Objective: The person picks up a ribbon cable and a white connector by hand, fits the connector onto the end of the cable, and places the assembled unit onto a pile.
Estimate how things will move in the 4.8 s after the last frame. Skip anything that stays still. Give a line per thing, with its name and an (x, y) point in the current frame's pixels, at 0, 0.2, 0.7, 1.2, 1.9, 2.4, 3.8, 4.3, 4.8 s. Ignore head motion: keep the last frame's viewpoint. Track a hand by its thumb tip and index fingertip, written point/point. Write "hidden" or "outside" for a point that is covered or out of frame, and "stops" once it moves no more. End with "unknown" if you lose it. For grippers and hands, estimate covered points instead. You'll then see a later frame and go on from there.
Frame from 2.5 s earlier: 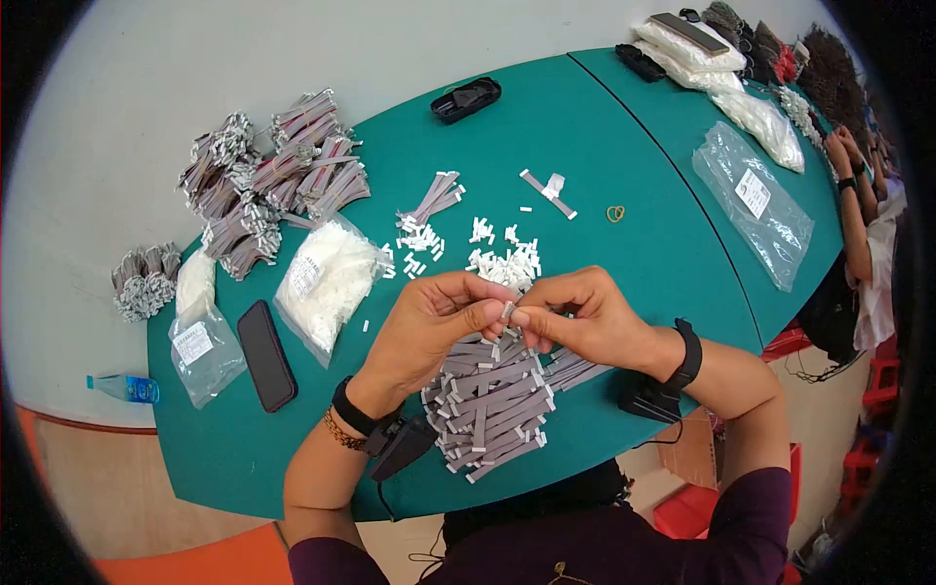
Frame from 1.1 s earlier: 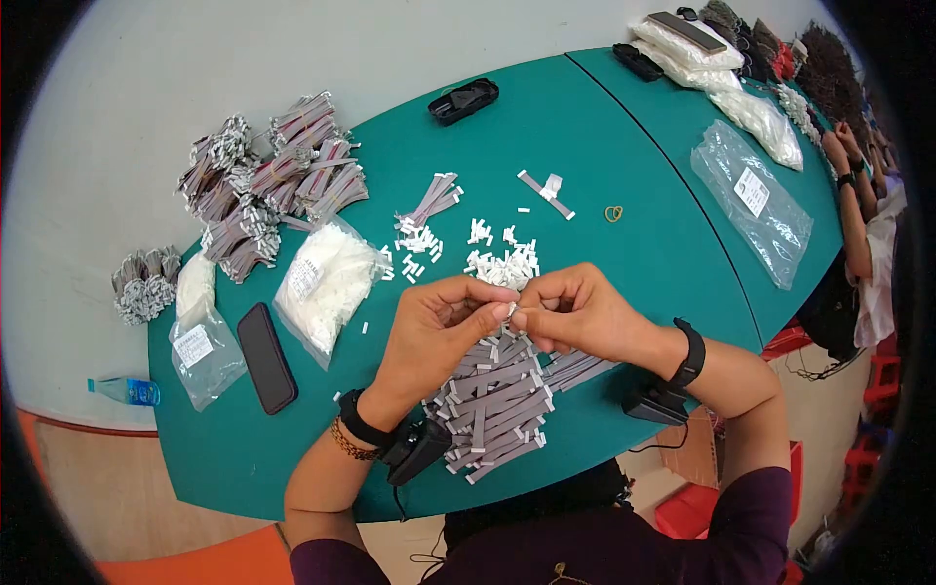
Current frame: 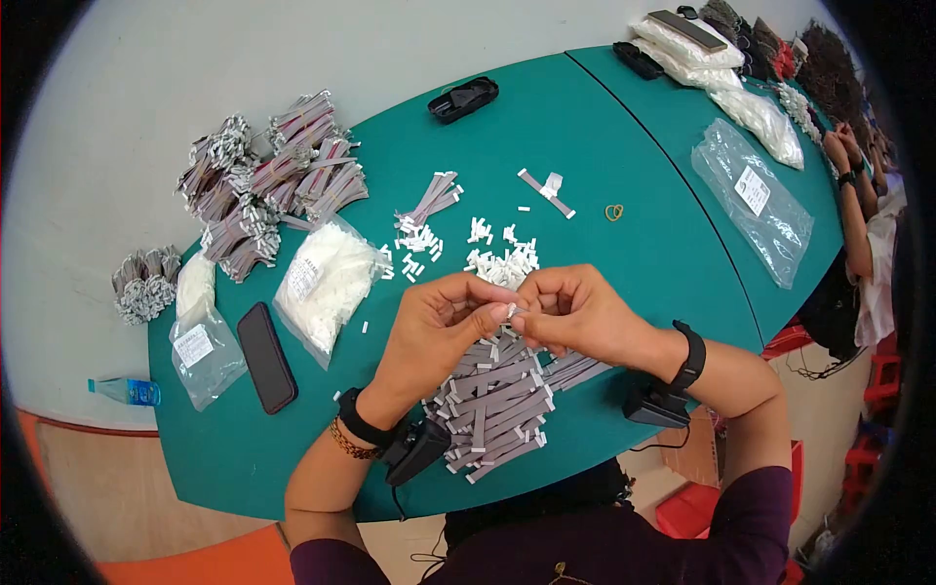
left hand: (506, 310)/(510, 300) (511, 312)/(515, 302) (511, 316)/(516, 307) (513, 316)/(517, 309) (511, 313)/(514, 303) (509, 309)/(513, 302) (507, 304)/(500, 318) stops

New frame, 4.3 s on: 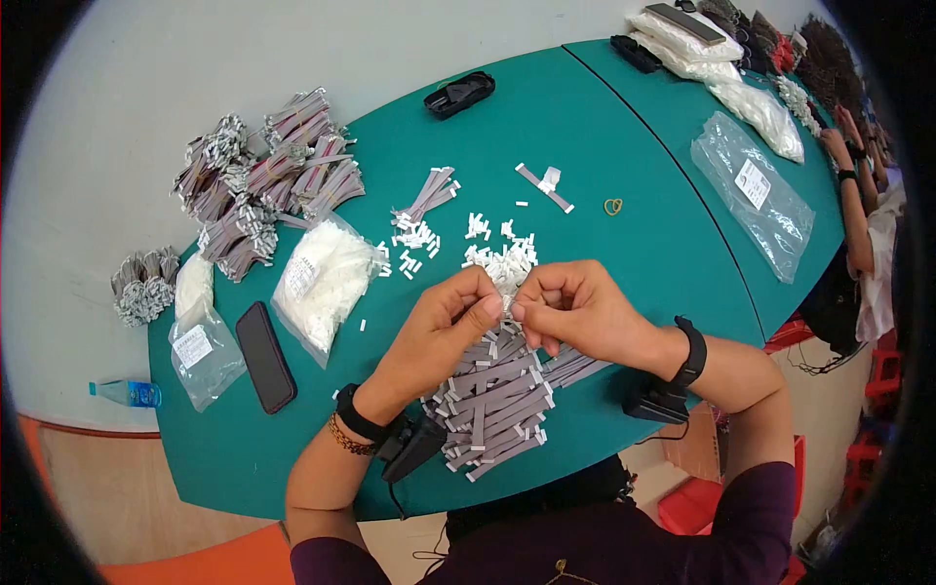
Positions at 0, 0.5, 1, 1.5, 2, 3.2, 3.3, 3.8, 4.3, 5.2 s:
small white connector: (506, 303) (513, 305) (511, 304) (492, 283) (491, 284) (505, 296) (506, 296) (507, 295) (510, 299) (511, 310)
left hand: (501, 301)/(494, 318) (506, 303)/(499, 321) (506, 299)/(500, 318) (485, 278)/(488, 297) (482, 279)/(484, 295) (495, 291)/(495, 311) (495, 291)/(496, 310) (500, 294)/(498, 310) (505, 301)/(497, 314) (513, 318)/(500, 329)
right hand: (518, 312)/(524, 325) (517, 321)/(522, 321) (516, 320)/(525, 324) (517, 302)/(519, 312) (523, 291)/(520, 303) unknown

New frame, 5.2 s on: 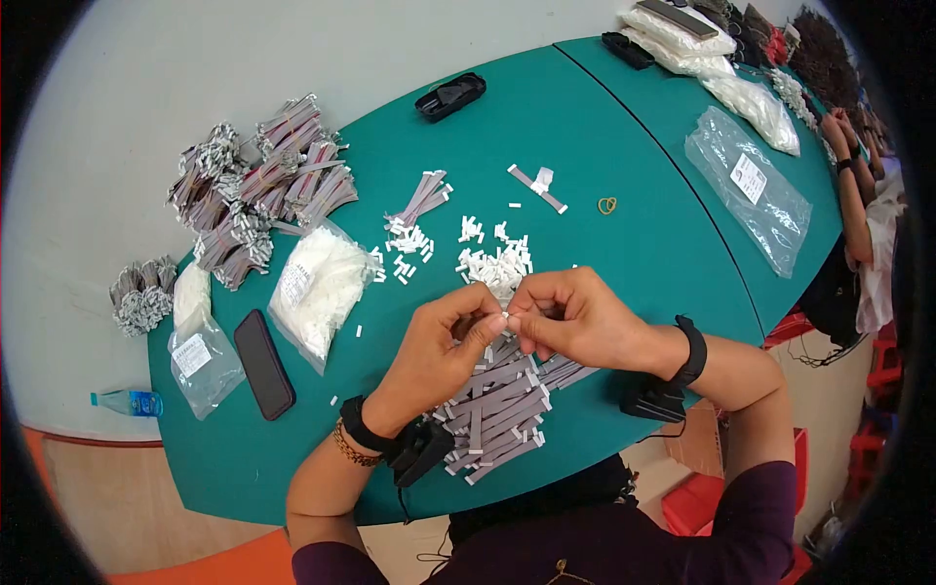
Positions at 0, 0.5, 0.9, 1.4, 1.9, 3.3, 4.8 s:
grey ribbon cable: (510, 317) (504, 312) (508, 318) (505, 312) (507, 322) (506, 336) hidden
left hand: (507, 322)/(493, 333) (495, 312)/(484, 324) (499, 319)/(491, 329) (492, 299)/(492, 326) (502, 313)/(491, 339) (504, 317)/(487, 341) (471, 308)/(469, 292)
right hand: (515, 322)/(521, 334) (510, 319)/(511, 330) (510, 327)/(524, 350) (513, 313)/(516, 338) (511, 328)/(524, 350) (510, 333)/(518, 356) (581, 334)/(583, 330)

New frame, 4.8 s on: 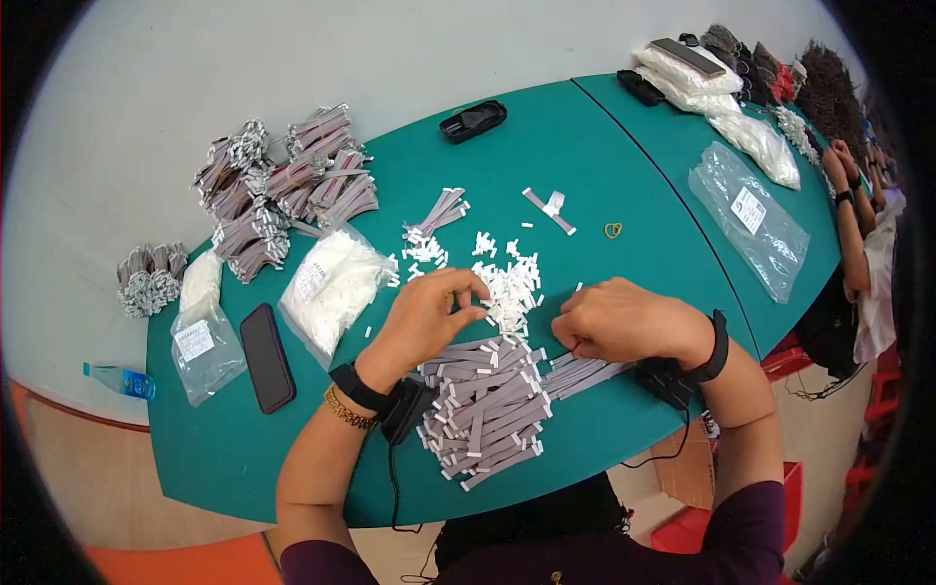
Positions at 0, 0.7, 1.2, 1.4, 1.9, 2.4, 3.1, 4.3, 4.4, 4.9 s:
grey ribbon cable: (563, 360) (559, 313) (532, 300) (531, 304) (533, 319) (534, 314) (533, 318) (533, 330) (535, 331) (520, 314)
small white connector: (484, 304) (482, 294) (493, 298) (509, 300) (504, 297) (515, 303) stops
left hand: (481, 315)/(480, 299) (478, 295)/(475, 286) (490, 298)/(497, 287) (503, 301)/(506, 290) (501, 303)/(504, 295) (508, 306)/(509, 297) (507, 306)/(507, 301) stops
right hand: (584, 345)/(586, 341) (546, 301)/(556, 296) (526, 305)/(523, 298) (523, 309)/(526, 314) (525, 298)/(518, 324) (527, 301)/(524, 313) (527, 305)/(515, 314) (524, 314)/(520, 326) stops

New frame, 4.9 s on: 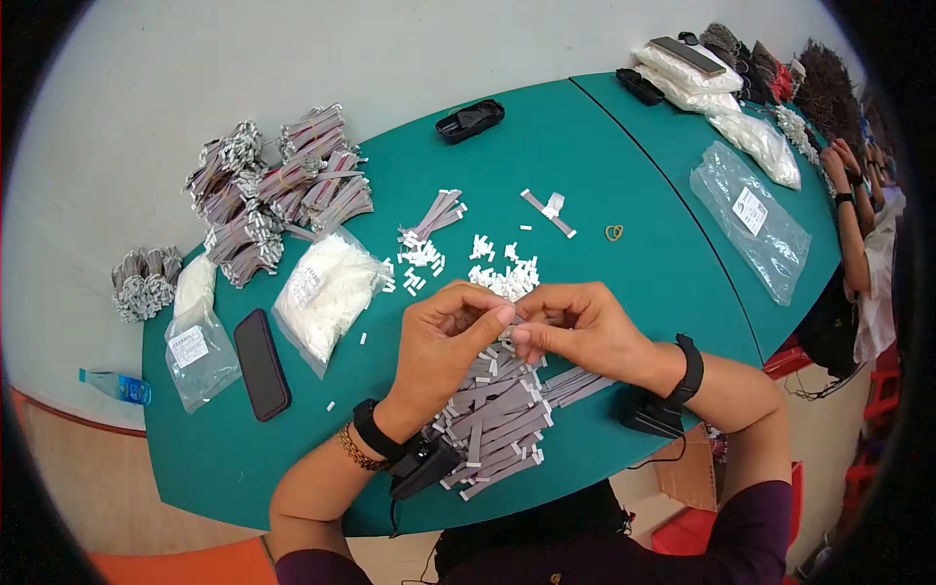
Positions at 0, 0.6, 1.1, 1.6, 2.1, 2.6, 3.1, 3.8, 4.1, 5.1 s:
small white connector: (515, 310) (514, 310) (500, 303) (502, 306) (499, 305) (496, 300) (510, 313) stops
left hand: (508, 314)/(509, 312) (508, 315)/(509, 309) (498, 306)/(510, 298) (492, 309)/(505, 296) (492, 306)/(507, 289) (487, 304)/(502, 296) (496, 311)/(510, 299) (500, 316)/(512, 306) stops

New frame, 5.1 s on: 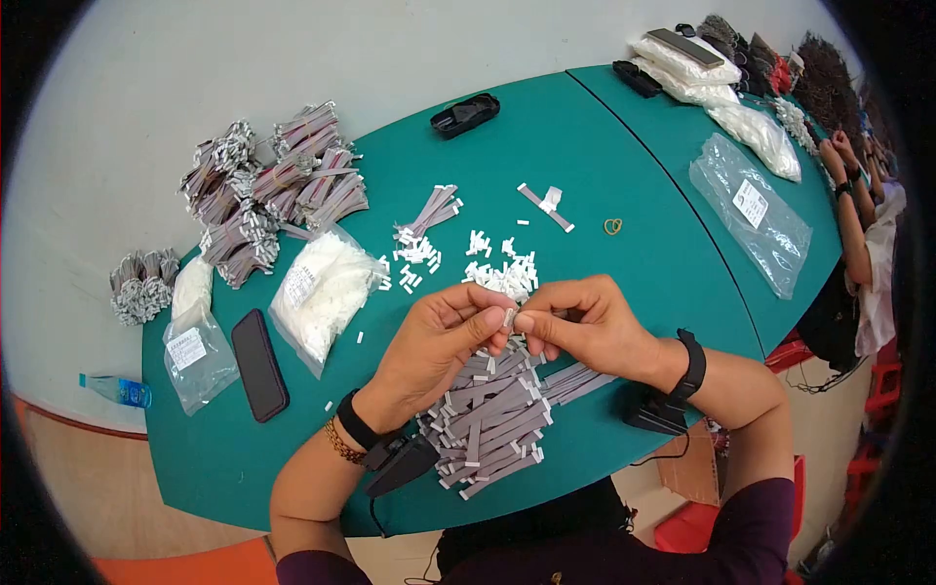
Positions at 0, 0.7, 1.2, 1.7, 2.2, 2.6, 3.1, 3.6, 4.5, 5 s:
grey ribbon cable: (516, 320) (520, 318) (517, 315) (515, 327) (516, 333) (514, 329) (515, 329) (502, 310) (540, 278) (502, 306)
small white connector: (509, 317) (515, 315) (510, 312) (510, 322) (511, 329) (510, 326) (511, 324) (489, 305) (533, 326) (500, 337)
left hand: (498, 314)/(511, 308) (506, 319)/(510, 309) (492, 294)/(509, 302) (506, 316)/(493, 340) (512, 320)/(495, 341) (510, 315)/(501, 342) (512, 318)/(503, 346) (489, 295)/(486, 320) (511, 318)/(508, 292) (498, 302)/(497, 299)
right hand: (523, 324)/(522, 337) (524, 322)/(534, 344) (522, 319)/(536, 342) (519, 330)/(528, 353) (520, 337)/(524, 359) (518, 333)/(523, 353) (518, 335)/(528, 355) (518, 321)/(530, 347) (540, 265)/(525, 283) (518, 302)/(506, 319)

